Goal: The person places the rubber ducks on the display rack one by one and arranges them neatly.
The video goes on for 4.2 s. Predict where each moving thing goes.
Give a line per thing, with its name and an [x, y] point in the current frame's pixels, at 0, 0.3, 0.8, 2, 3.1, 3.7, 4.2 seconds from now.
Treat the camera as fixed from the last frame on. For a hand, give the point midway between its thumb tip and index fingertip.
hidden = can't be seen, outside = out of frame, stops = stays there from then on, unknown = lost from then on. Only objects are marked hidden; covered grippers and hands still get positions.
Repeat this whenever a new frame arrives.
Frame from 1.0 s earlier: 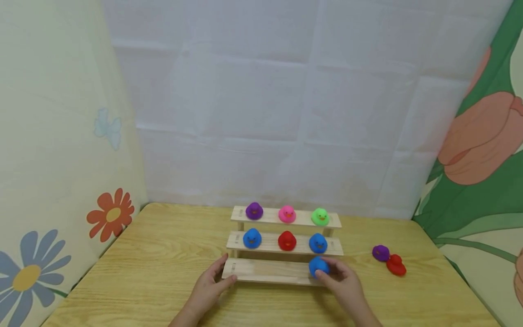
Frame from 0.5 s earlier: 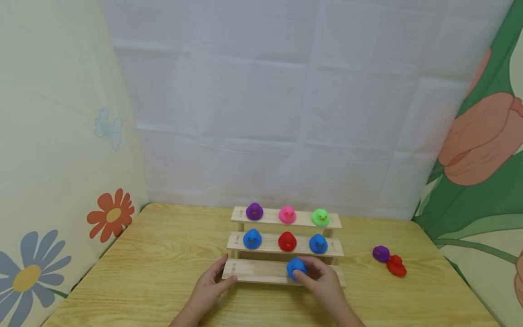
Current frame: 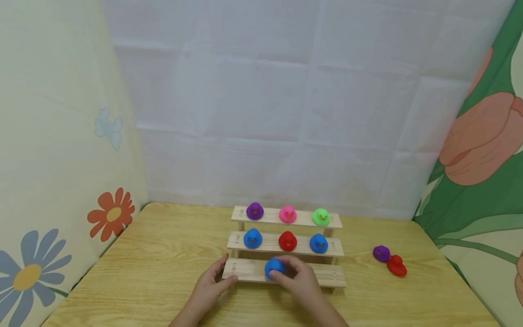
blue rubber duck: [275, 269] [264, 268] [254, 268] stops
right hand: [255, 263] [244, 262] [233, 263] [238, 261] [305, 260] [342, 254] [363, 255]

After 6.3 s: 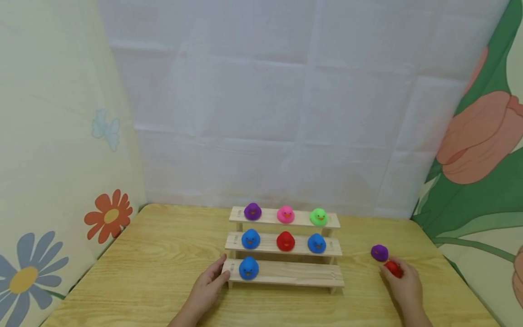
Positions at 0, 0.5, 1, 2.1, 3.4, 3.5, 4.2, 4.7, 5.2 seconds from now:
red rubber duck: [394, 268] [391, 269] [387, 268] [352, 261] [318, 266] [314, 267] [292, 270] [286, 271] [285, 271]
right hand: [368, 260] [368, 262] [366, 260] [334, 255] [298, 262] [294, 263] [273, 266] [266, 267] [265, 267]

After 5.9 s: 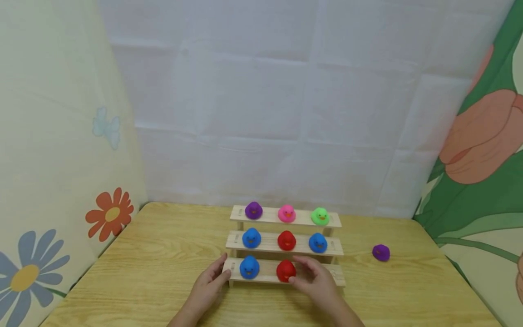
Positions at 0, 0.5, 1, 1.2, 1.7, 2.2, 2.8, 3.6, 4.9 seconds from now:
right hand: [272, 265] [288, 266] [306, 262] [319, 259] [343, 253] [359, 252] [362, 248] [362, 247] unknown

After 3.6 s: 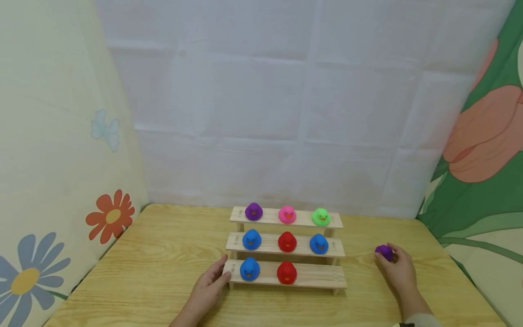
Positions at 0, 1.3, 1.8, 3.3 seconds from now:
purple rubber duck: [384, 253] hidden [360, 260] [320, 274]

